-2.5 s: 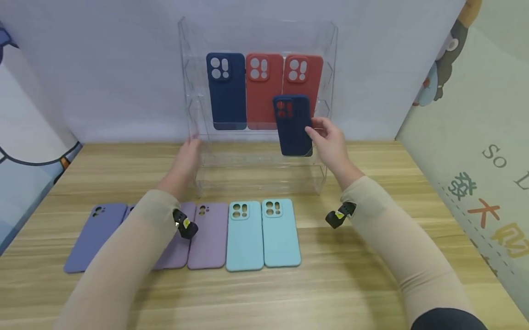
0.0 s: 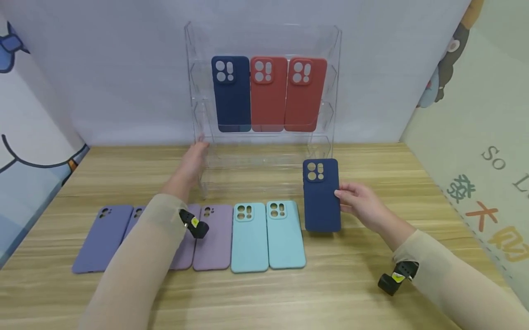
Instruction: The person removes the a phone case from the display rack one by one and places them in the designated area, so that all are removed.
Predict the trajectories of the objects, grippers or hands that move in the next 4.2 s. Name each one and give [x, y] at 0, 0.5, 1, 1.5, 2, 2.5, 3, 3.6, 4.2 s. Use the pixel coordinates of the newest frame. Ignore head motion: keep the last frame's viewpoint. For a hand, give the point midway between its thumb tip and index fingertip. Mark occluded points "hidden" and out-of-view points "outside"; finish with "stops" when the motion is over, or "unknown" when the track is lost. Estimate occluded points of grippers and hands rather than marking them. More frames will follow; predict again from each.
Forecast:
navy blue phone case: [322, 195] [324, 204] [325, 214] [324, 224] [323, 228] [322, 230] [322, 231] [320, 234] [320, 235]
right hand: [326, 189] [328, 197] [327, 206] [326, 214] [325, 216] [324, 217] [324, 216] [324, 218] [312, 187]

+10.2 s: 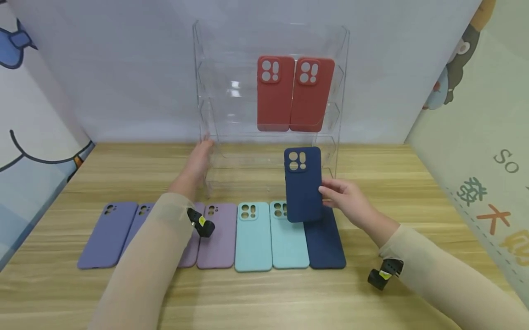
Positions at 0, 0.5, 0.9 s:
navy blue phone case: hidden [315, 190] [325, 195]

